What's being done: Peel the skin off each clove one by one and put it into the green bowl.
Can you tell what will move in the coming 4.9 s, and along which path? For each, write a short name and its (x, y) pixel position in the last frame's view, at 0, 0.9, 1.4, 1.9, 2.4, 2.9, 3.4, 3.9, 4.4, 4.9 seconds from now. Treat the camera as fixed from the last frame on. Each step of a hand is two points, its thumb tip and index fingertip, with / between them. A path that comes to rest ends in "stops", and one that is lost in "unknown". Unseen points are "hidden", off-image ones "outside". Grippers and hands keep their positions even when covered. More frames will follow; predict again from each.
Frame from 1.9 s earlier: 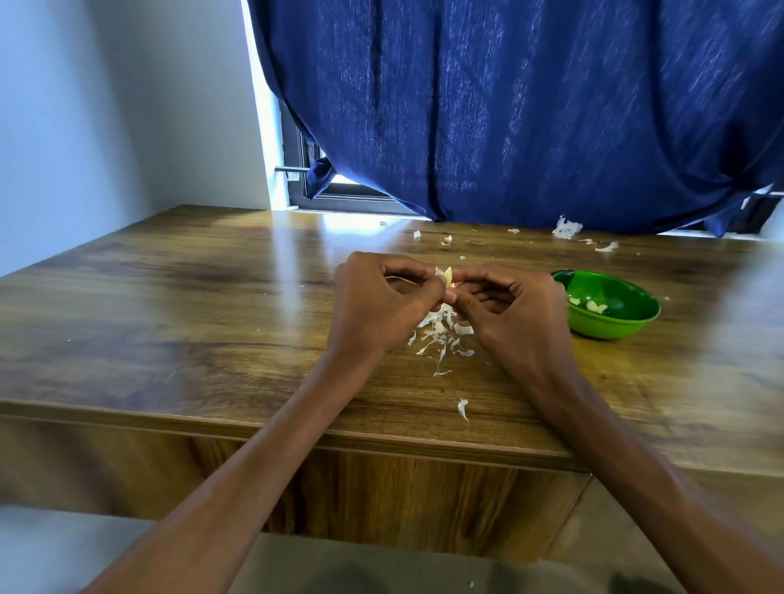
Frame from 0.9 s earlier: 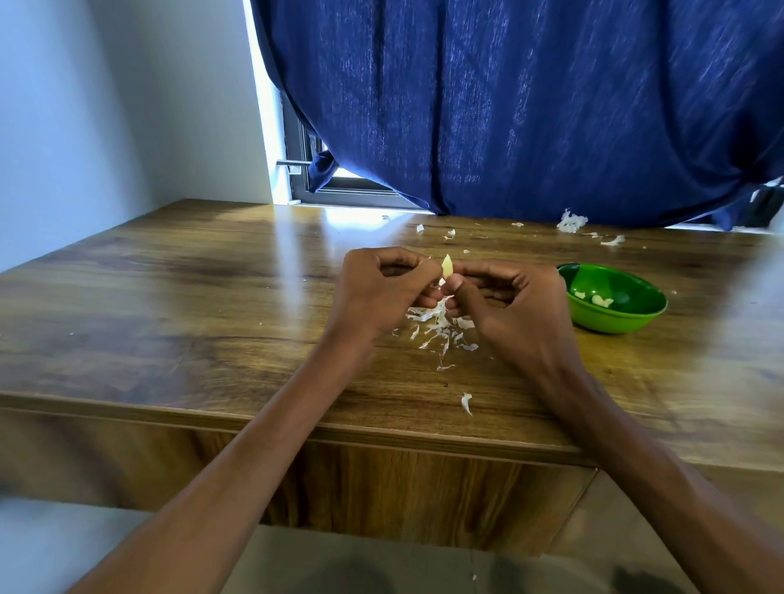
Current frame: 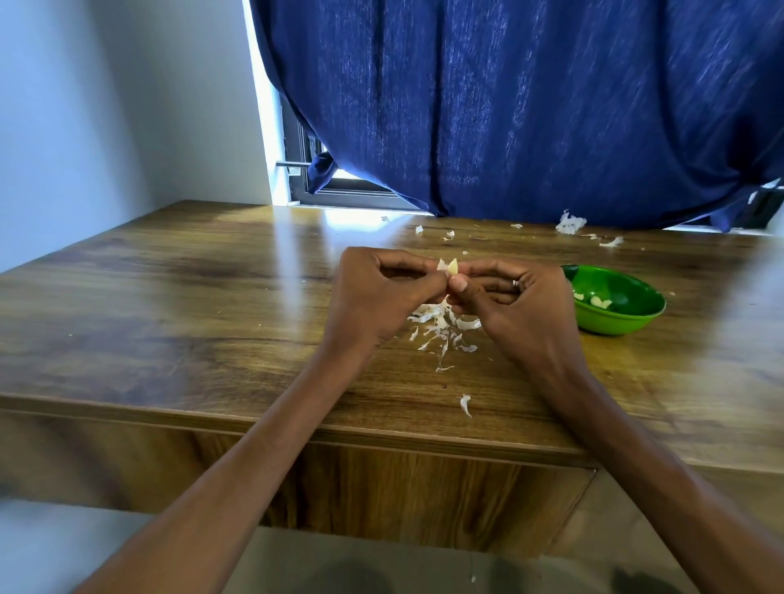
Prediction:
pale yellow garlic clove: (451, 268) (447, 283) (445, 283) (458, 276) (456, 276) (453, 276) (458, 274) (460, 271) (455, 280) (455, 279)
left hand: (446, 277)/(436, 271) (450, 286)/(446, 285) (451, 289)/(440, 289) (440, 277)/(443, 271) (470, 283)/(454, 269) (447, 273)/(442, 262) (447, 276)/(434, 267) (452, 276)/(449, 265) (474, 281)/(459, 276) (457, 286)/(450, 275)
right hand: (455, 283)/(456, 266) (453, 283)/(451, 283) (449, 288)/(453, 295) (463, 271)/(456, 280) (459, 283)/(463, 274) (452, 285)/(455, 268) (460, 288)/(461, 270) (459, 289)/(464, 268) (454, 299)/(457, 277) (462, 299)/(455, 278)

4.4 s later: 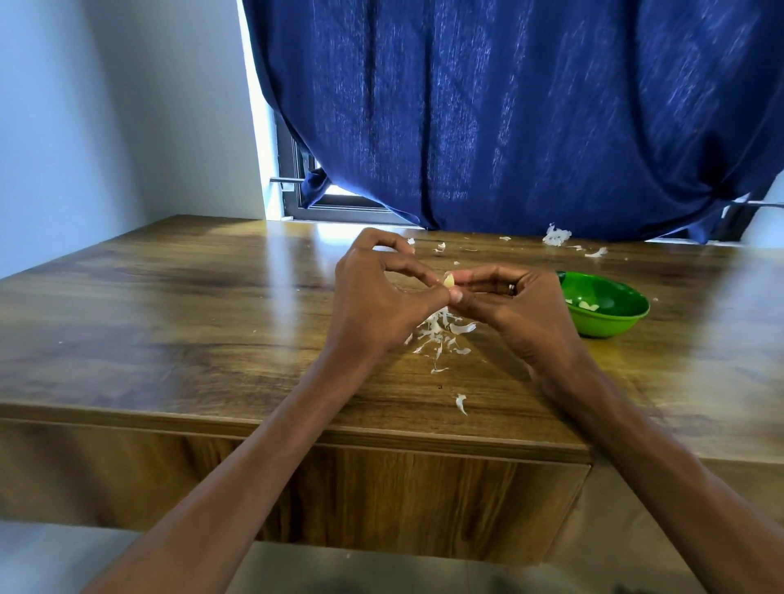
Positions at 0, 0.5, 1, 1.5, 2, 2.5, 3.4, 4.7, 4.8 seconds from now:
pale yellow garlic clove: (448, 282) (448, 281) (446, 274) (446, 289) (445, 299) (456, 278) (440, 285) (444, 297) (446, 295)
left hand: (467, 281)/(452, 276) (450, 288)/(443, 277) (449, 274)/(443, 264) (454, 291)/(440, 287) (457, 307)/(441, 303) (442, 277)/(443, 275) (439, 296)/(434, 284) (439, 309)/(437, 308) (437, 300)/(435, 301)
right hand: (447, 300)/(450, 279) (455, 299)/(448, 280) (452, 286)/(448, 267) (448, 305)/(449, 287) (446, 315)/(445, 298) (461, 289)/(462, 260) (448, 295)/(443, 281) (447, 301)/(446, 291) (450, 300)/(450, 287)

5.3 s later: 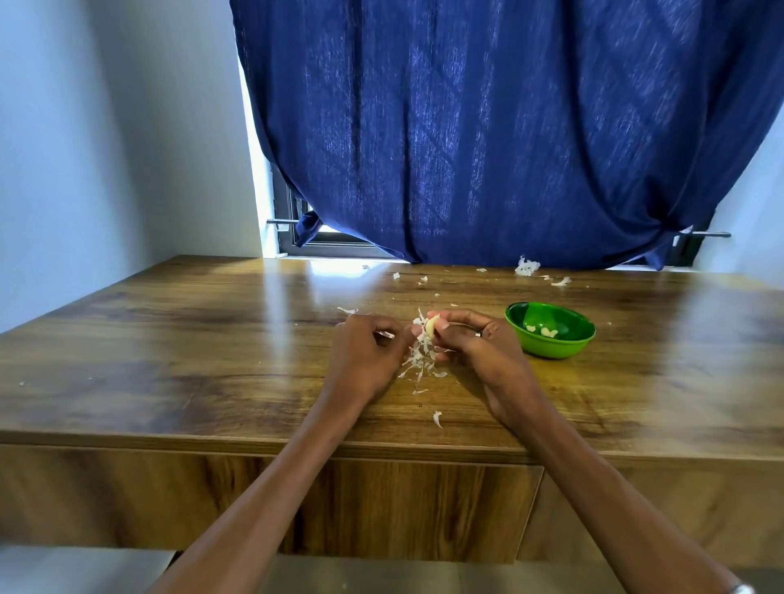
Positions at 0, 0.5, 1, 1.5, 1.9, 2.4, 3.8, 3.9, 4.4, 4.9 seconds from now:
pale yellow garlic clove: (431, 326) (430, 330) (426, 331) (419, 323) (419, 328) (421, 330) (412, 315) (413, 317) (416, 325) (424, 329)
left hand: (415, 324)/(416, 335) (411, 328)/(413, 338) (414, 337)/(410, 321) (414, 331)/(404, 315) (413, 332)/(405, 312) (412, 336)/(406, 320) (400, 321)/(410, 300) (404, 321)/(412, 302) (409, 327)/(422, 309) (412, 332)/(426, 308)
right hand: (436, 328)/(431, 317) (432, 334)/(425, 317) (422, 345)/(430, 317) (427, 328)/(433, 317) (421, 337)/(427, 328) (422, 340)/(429, 331) (438, 331)/(428, 312) (429, 322)/(423, 325) (425, 319)/(429, 309) (445, 325)/(427, 303)

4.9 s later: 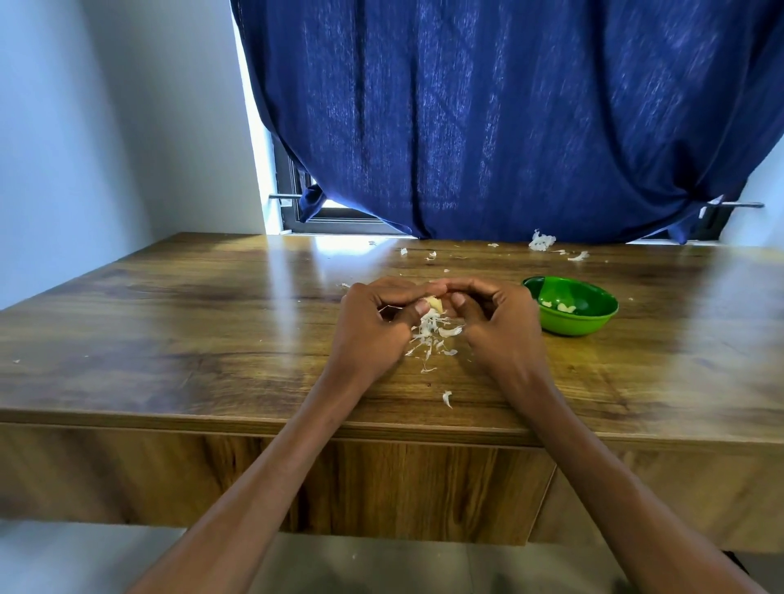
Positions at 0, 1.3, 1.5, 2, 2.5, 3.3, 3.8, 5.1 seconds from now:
pale yellow garlic clove: (434, 304) (430, 291) (429, 293) (423, 295) (443, 291) hidden hidden hidden
left hand: (421, 307)/(436, 281) (423, 292)/(409, 261) (404, 286)/(398, 256) (415, 296)/(400, 261) (382, 329)/(407, 296) (379, 318)/(397, 292) (371, 333)/(376, 299) (381, 285)/(391, 266)
right hand: (456, 300)/(437, 275) (437, 299)/(443, 291) (435, 304)/(444, 291) (435, 300)/(440, 283) (459, 295)/(460, 282) (563, 264)/(542, 264) (407, 301)/(398, 293) (409, 281)/(403, 278)

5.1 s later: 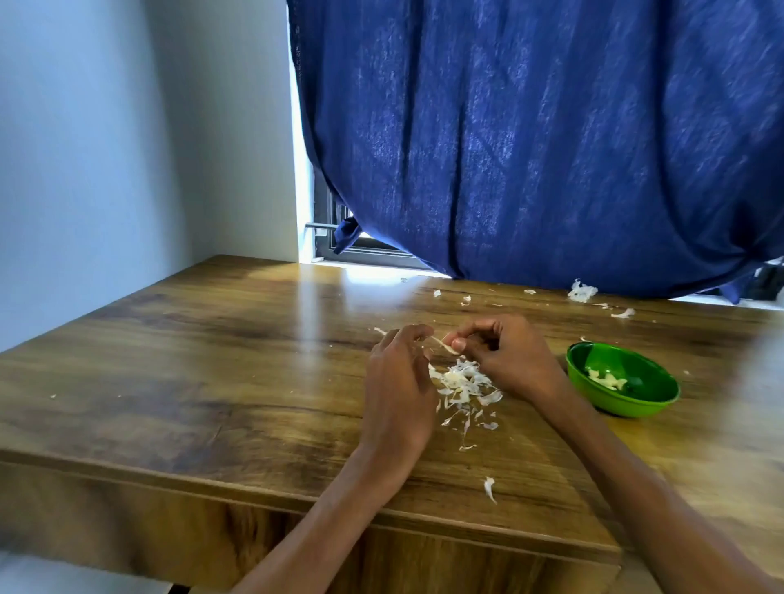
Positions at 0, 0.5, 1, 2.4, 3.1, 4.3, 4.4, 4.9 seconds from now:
slender garlic clove: (448, 348) (463, 336) (458, 346) (473, 336) (467, 345) (457, 344) (458, 345) (460, 357)
left hand: (422, 346)/(434, 326) (466, 336)/(464, 329) (462, 340)/(462, 340) (459, 334)/(462, 325) (458, 341)/(453, 321) (452, 350)/(452, 324) (451, 354)/(452, 328) (450, 372)/(451, 350)
right hand: (450, 341)/(443, 338) (471, 341)/(470, 333) (468, 349)/(460, 337) (465, 343)/(474, 328) (456, 352)/(467, 341) (466, 349)/(466, 342) (464, 351)/(466, 346) (459, 372)/(465, 368)

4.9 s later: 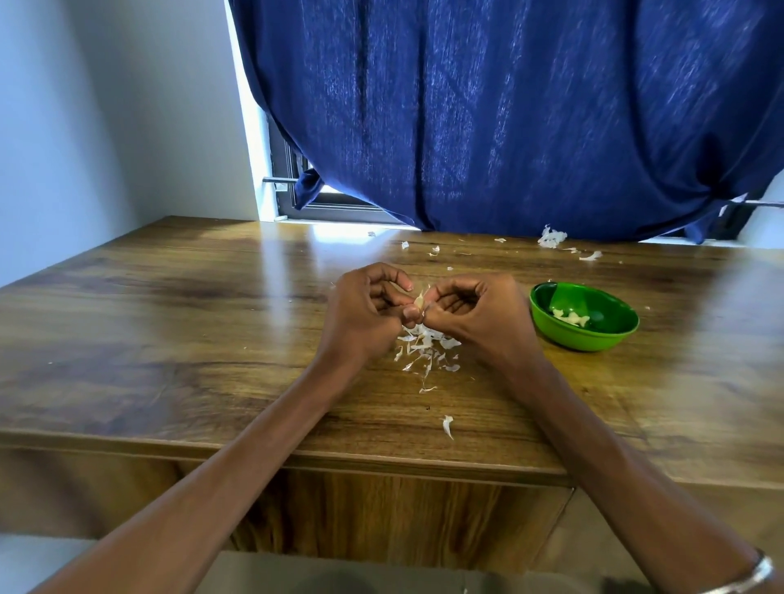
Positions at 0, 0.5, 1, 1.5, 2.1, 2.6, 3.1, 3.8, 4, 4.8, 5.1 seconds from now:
slender garlic clove: (419, 301) (419, 286) (434, 290) (427, 296) (431, 293) (427, 291) (426, 294) (424, 297) (424, 302) (429, 293) (429, 296)
left hand: (411, 318)/(410, 295) (417, 300)/(402, 281) (426, 306)/(411, 279) (421, 303)/(423, 301) (430, 306)/(427, 300) (428, 293)/(425, 289) (427, 298)/(428, 292) (430, 304)/(432, 291) (428, 309)/(426, 297) (422, 297)/(419, 287) (423, 300)/(425, 299)
right hand: (418, 315)/(424, 312) (435, 284)/(426, 284) (441, 285)/(438, 277) (432, 293)/(432, 291) (432, 296)/(438, 294) (428, 285)/(425, 272) (426, 288)/(427, 286) (424, 294)/(424, 298) (420, 300)/(419, 302) (432, 287)/(425, 282) (429, 288)/(423, 284)

